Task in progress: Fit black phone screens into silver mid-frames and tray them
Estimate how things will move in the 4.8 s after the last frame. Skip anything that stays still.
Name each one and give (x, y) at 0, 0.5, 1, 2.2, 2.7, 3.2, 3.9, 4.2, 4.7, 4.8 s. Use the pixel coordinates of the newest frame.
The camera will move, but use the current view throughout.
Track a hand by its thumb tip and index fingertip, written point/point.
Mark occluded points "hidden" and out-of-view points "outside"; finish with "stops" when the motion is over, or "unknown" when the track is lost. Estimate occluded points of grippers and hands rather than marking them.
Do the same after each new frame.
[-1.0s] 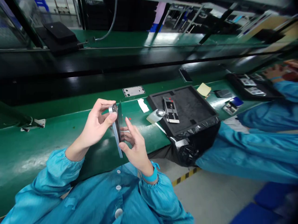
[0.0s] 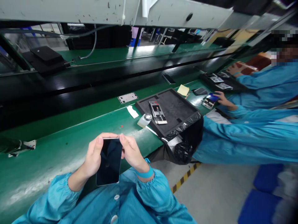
silver phone mid-frame: (109, 162) (115, 159) (108, 147) (106, 124) (113, 95) hidden hidden hidden hidden hidden
black phone screen: (109, 161) (115, 160) (108, 147) (111, 124) (122, 92) (119, 91) (124, 93) stops
silver phone mid-frame: (128, 98) (128, 98) (128, 98) (128, 98) (128, 98) (128, 98) (155, 76) (163, 51) (47, 158) (67, 157)
black phone screen: (158, 113) (158, 113) (158, 113) (158, 113) (158, 113) (157, 109) (159, 109) (162, 110) (166, 110) (143, 116)
left hand: (103, 134)/(117, 137) (114, 138)/(121, 139) (100, 122)/(105, 124) (87, 100)/(102, 103) (104, 73)/(114, 79) (115, 80)/(111, 78) (147, 89)/(144, 84) (127, 82)/(113, 71) (11, 152)/(40, 134) (35, 149)/(60, 136)
right hand: (121, 133)/(116, 149) (117, 135)/(118, 148) (120, 141)/(111, 150) (99, 149)/(107, 154) (184, 126)/(165, 136) (156, 116)/(163, 112) (158, 116)/(168, 112) (158, 116)/(168, 113) (171, 111)/(167, 119) (147, 119)/(148, 125)

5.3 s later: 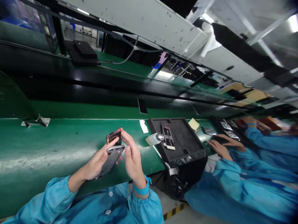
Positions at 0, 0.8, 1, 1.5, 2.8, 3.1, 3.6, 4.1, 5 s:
silver phone mid-frame: (110, 161) (109, 148) (110, 147) (111, 148) (114, 181) (111, 158) (100, 139) (107, 141) (100, 139)
black phone screen: (114, 138) (107, 131) (108, 130) (108, 130) (158, 155) (144, 159) (124, 155) (118, 147) (119, 152)
left hand: (106, 150)/(118, 138) (104, 144)/(110, 133) (105, 143)/(110, 133) (105, 143)/(109, 133) (88, 144)/(124, 139) (89, 133)/(109, 121) (83, 124)/(91, 115) (94, 132)/(97, 120) (88, 129)/(91, 117)
right hand: (127, 146)/(120, 134) (136, 132)/(138, 137) (133, 133)/(135, 138) (131, 134)/(133, 138) (159, 172)/(135, 156) (139, 185)/(138, 155) (128, 178)/(125, 153) (119, 173)/(119, 145) (120, 177)/(119, 150)

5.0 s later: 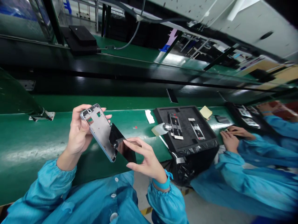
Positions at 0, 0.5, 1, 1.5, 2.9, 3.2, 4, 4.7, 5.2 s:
silver phone mid-frame: (99, 131) (108, 136) (105, 138) (109, 148) (100, 136) (101, 135) (103, 125) (122, 97) hidden
black phone screen: (122, 144) (119, 135) hidden (110, 146) (103, 131) (114, 132) (121, 127) (131, 96) (158, 83)
left hand: (87, 121)/(90, 109) (104, 125)/(103, 116) (105, 128)/(104, 117) (101, 120)/(117, 126) (85, 111)/(97, 113) (83, 110)/(95, 112) unknown
right hand: (124, 167)/(122, 141) (113, 158)/(115, 128) (105, 157)/(108, 132) (128, 134)/(115, 125) (114, 145)/(112, 161) (108, 147)/(112, 160) (98, 143)/(101, 148) (131, 155)/(128, 165) (127, 153)/(129, 163)

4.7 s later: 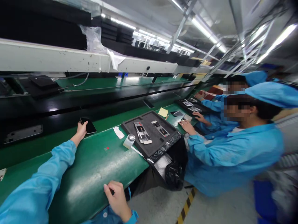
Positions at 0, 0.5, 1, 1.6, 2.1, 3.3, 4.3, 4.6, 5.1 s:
black phone screen: (88, 125) (101, 111) stops
black phone screen: (160, 128) (160, 128) (159, 126) (160, 127) (161, 128) (101, 157) (94, 156) (91, 152) (91, 151)
left hand: (87, 117)/(87, 117) (108, 147)/(107, 143) (105, 146)/(105, 142) (104, 145)/(105, 143) (104, 146)/(105, 143) (83, 146)/(103, 153) (95, 153)/(98, 149) (91, 147)/(95, 146) (91, 144)/(94, 141)
right hand: (104, 184)/(106, 198) (101, 183)/(107, 194) (158, 125)/(158, 129) unknown

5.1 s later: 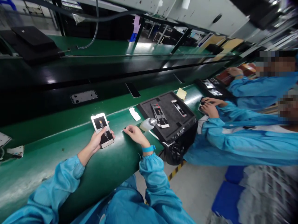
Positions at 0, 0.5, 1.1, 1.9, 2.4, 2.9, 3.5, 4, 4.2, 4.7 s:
silver phone mid-frame: (84, 96) (84, 96) (84, 96) (84, 96) (84, 96) (84, 96) (112, 87) (108, 86) (103, 96) (93, 120)
black phone screen: (102, 130) (102, 129) (103, 128) (103, 129) (102, 129) (111, 133) (125, 134) (125, 134) (125, 135) (125, 137)
left hand: (108, 126)/(109, 122) (109, 126)/(108, 121) (109, 126)/(108, 121) (111, 126)/(109, 120) (111, 126)/(109, 120) (112, 125)/(117, 125) (115, 86)/(107, 83) (109, 88)/(102, 78) (101, 104)/(87, 86) (96, 133)/(71, 93)
right hand: (122, 129)/(125, 133) (123, 129)/(125, 131) (123, 125)/(129, 129) (167, 171)/(160, 160) (170, 178)/(156, 163) (116, 141)/(113, 141) (123, 143)/(121, 137) (130, 136)/(120, 130) (132, 137)/(119, 134) (133, 138)/(119, 138)

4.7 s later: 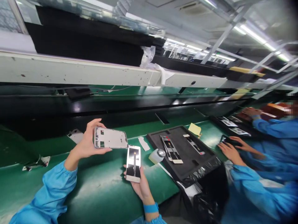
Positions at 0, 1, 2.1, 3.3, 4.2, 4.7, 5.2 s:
silver phone mid-frame: (111, 138) (80, 168) (101, 142) (111, 151) (127, 172) (112, 158) (105, 150)
black phone screen: (134, 164) (133, 166) (130, 158) (114, 143) (120, 174) (111, 158) (106, 150)
left hand: (110, 150)/(102, 120) (60, 165)/(99, 136) (93, 135)/(101, 117) (113, 149)/(114, 130) (122, 151)/(131, 155) (106, 130)/(116, 134) (92, 123)/(103, 125)
right hand: (141, 165)/(128, 164) (136, 169)/(131, 165) (129, 184)/(129, 156) (108, 175)/(116, 146) (130, 152)/(130, 169) (125, 159)/(116, 169) (115, 168)/(115, 189)

